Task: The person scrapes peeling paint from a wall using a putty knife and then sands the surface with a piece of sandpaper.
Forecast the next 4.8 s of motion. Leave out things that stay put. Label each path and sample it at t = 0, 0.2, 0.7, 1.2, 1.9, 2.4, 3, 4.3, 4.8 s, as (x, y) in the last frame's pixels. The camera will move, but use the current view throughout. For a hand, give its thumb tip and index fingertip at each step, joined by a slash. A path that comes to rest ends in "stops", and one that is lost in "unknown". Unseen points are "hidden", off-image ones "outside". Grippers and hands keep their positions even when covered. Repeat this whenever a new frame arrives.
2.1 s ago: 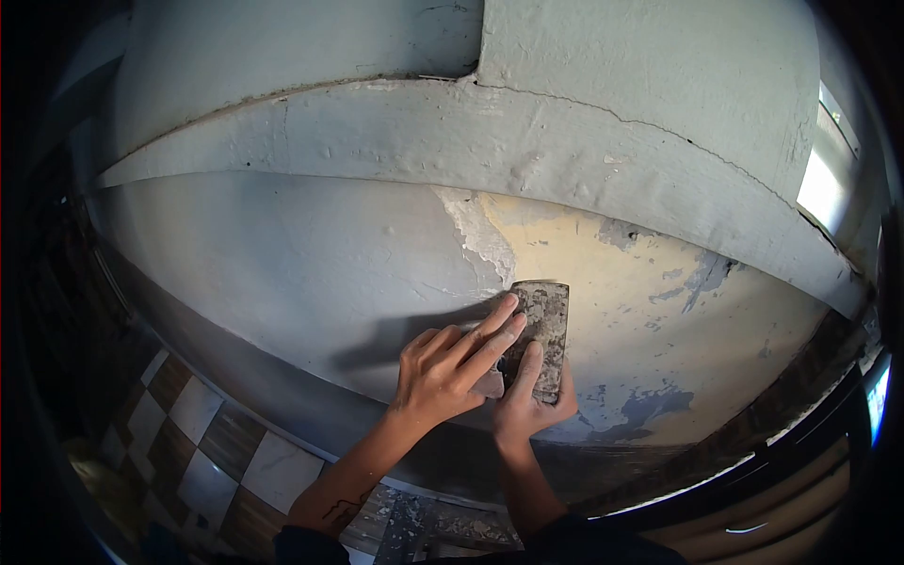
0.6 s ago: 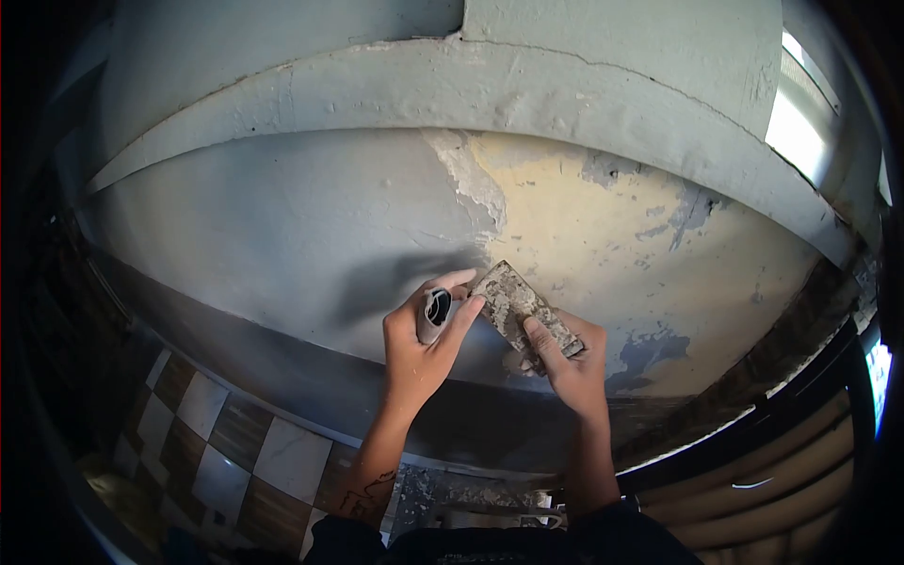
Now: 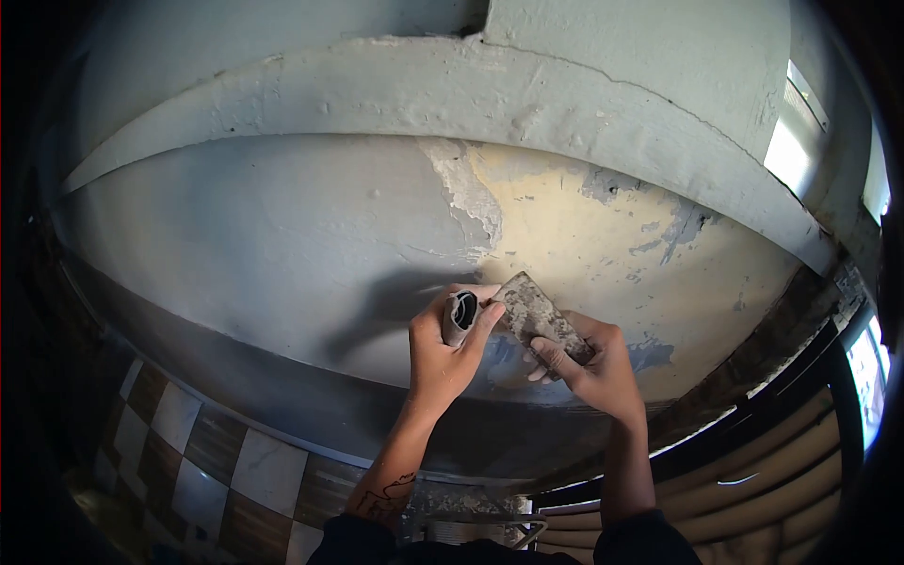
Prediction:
paint-crusted metal putty knife blade: (540, 321) (541, 319) (518, 294) (516, 294) (520, 266) (514, 309) (508, 299) (511, 296) (515, 257)
rolled-up piece of sandpaper: (459, 318) (482, 314) (456, 300) (453, 291) (449, 255) (459, 307) (447, 305) (450, 305) (453, 266)
left hand: (499, 306)/(492, 291) (513, 298)/(509, 283) (487, 280)/(486, 285) (488, 275)/(490, 288) (497, 247)/(494, 257) (490, 281)/(485, 299) (480, 277)/(479, 303) (480, 275)/(480, 297) (493, 237)/(492, 271)
right hand: (539, 336)/(532, 332) (525, 327)/(527, 312) (510, 285)/(516, 274) (509, 283)/(514, 277) (516, 257)/(523, 245) (516, 296)/(514, 299) (506, 288)/(505, 289) (517, 291)/(513, 304) (524, 258)/(515, 268)

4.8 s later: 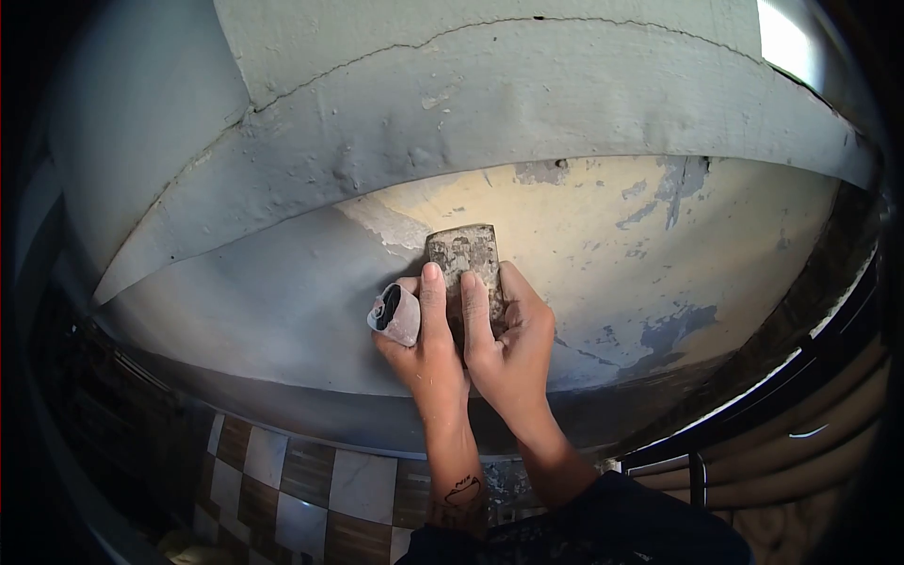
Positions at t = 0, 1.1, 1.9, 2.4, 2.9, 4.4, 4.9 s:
paint-crusted metal putty knife blade: (465, 281) (490, 295) (490, 298) (470, 277) (487, 307) (477, 288) (486, 297)
rolled-up piece of sandpaper: (395, 314) (423, 331) (428, 330) (407, 313) (432, 337) (421, 322) (433, 331)
left hand: (431, 268)/(444, 303) (453, 285)/(470, 313) (456, 286)/(471, 312) (432, 265)/(449, 303) (457, 294)/(464, 326) (441, 273)/(457, 304) (450, 284)/(465, 323)
right hand: (472, 282)/(470, 291) (492, 296)/(497, 315) (492, 297)/(492, 297) (475, 278)/(477, 290) (490, 303)/(500, 327) (479, 282)/(484, 303) (490, 293)/(493, 314)

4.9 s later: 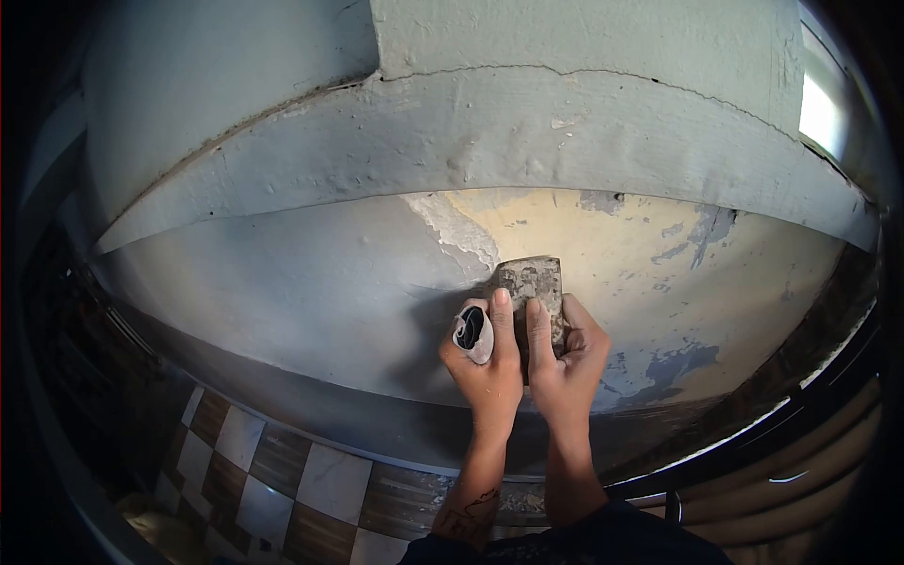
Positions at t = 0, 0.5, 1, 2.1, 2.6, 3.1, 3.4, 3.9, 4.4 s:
paint-crusted metal putty knife blade: (530, 308) (525, 297) (527, 301) (538, 326) (527, 322) (511, 293) (526, 319) (529, 319) (522, 290)
rolled-up piece of sandpaper: (473, 333) (462, 321) (467, 327) (477, 346) (470, 340) (446, 311) (464, 339) (467, 337) (463, 312)
left hand: (498, 291)/(504, 330) (491, 279)/(499, 316) (496, 285)/(503, 315) (503, 305)/(503, 335) (493, 302)/(501, 336) (474, 273)/(487, 303) (496, 300)/(497, 319) (483, 302)/(493, 316) (491, 281)/(486, 294)

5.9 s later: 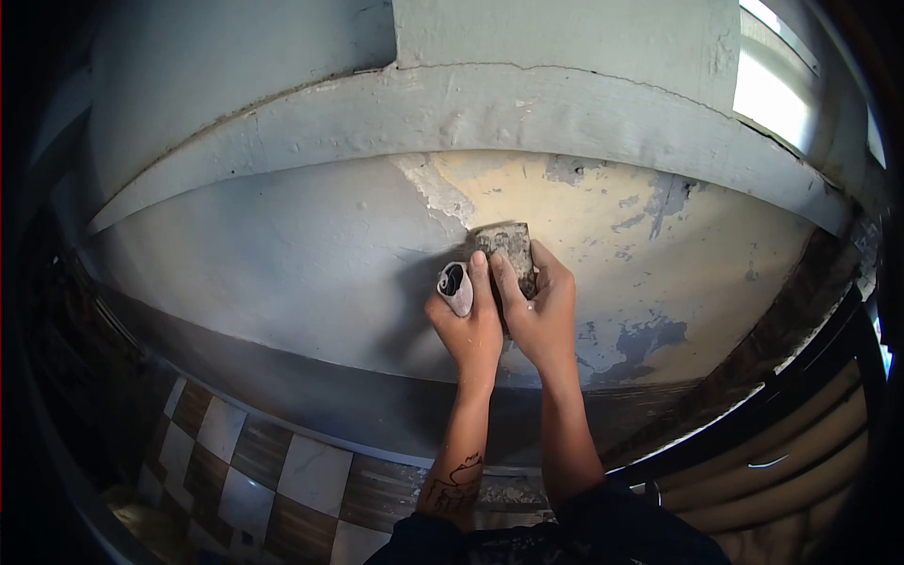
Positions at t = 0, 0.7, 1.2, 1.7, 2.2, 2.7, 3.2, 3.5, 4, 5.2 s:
paint-crusted metal putty knife blade: (506, 267) (497, 245) (442, 293) (510, 267) (512, 255) (511, 254) (513, 248) (517, 254) (508, 252) (506, 259)
rolled-up piece of sandpaper: (455, 288) (444, 264) (390, 315) (458, 320) (468, 314) (468, 319) (455, 329) (478, 315) (471, 319) (469, 315)
left hand: (474, 250)/(486, 280) (465, 224)/(469, 242) (415, 278)/(431, 305) (482, 288)/(462, 258) (485, 304)/(490, 237) (475, 310)/(494, 240) (482, 303)/(477, 246) (480, 300)/(483, 239) (471, 290)/(486, 241) (463, 292)/(481, 240)
right hand: (500, 257)/(501, 261) (490, 228)/(492, 233) (453, 320)/(457, 299) (510, 266)/(528, 225) (518, 255)/(541, 219) (518, 257)/(536, 219) (513, 252)/(537, 214) (522, 256)/(529, 240) (511, 254)/(517, 245) (512, 254)/(518, 248)

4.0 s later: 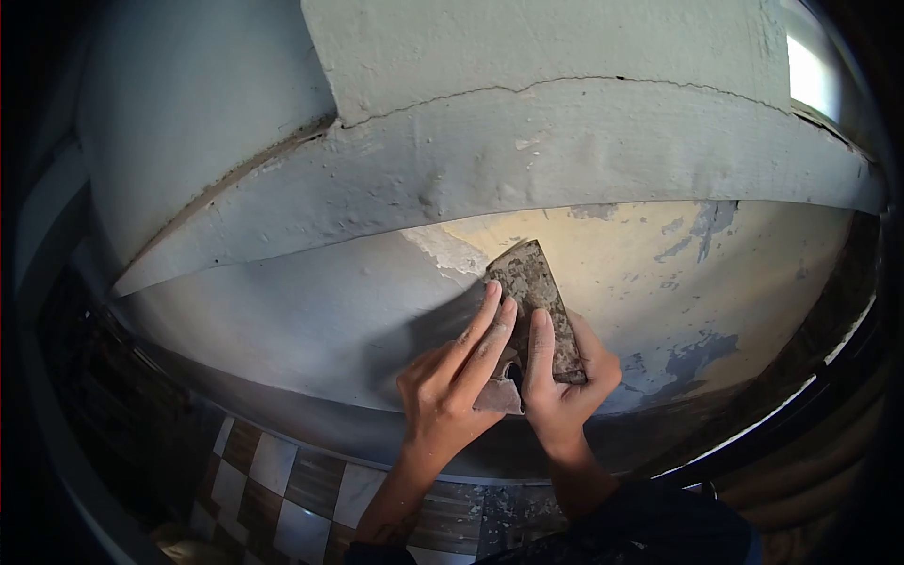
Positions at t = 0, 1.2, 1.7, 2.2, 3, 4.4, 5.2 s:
paint-crusted metal putty knife blade: (535, 311) (534, 317) (533, 317) (535, 313) (527, 293) (652, 323) (562, 319)
rolled-up piece of sandpaper: (500, 391) (498, 384) (503, 390) (499, 387) (496, 369) (437, 492) (423, 537)
left hand: (498, 355)/(507, 302) (490, 354)/(502, 300) (504, 364)/(500, 307) (506, 357)/(501, 301) (496, 348)/(493, 287) (460, 489)/(453, 463) (456, 525)/(446, 496)
right hand: (539, 314)/(545, 302) (540, 313)/(547, 303) (543, 317)/(543, 307) (542, 315)/(544, 304) (537, 301)/(539, 291) (641, 322)/(642, 317) (550, 332)/(570, 328)

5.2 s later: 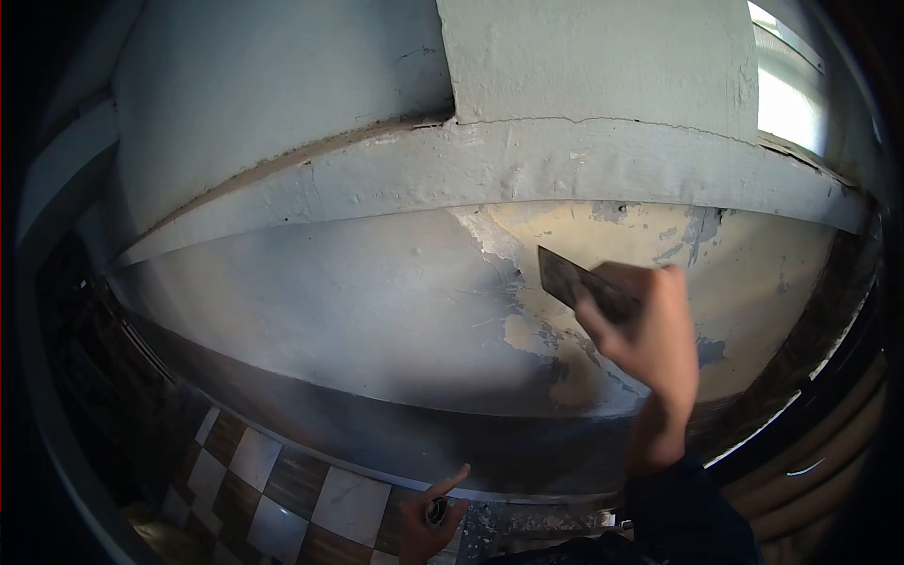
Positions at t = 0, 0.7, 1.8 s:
rolled-up piece of sandpaper: (435, 511) (456, 519) (452, 526)
left hand: (467, 501)/(461, 470) (486, 511)/(484, 485) (481, 521)/(482, 496)

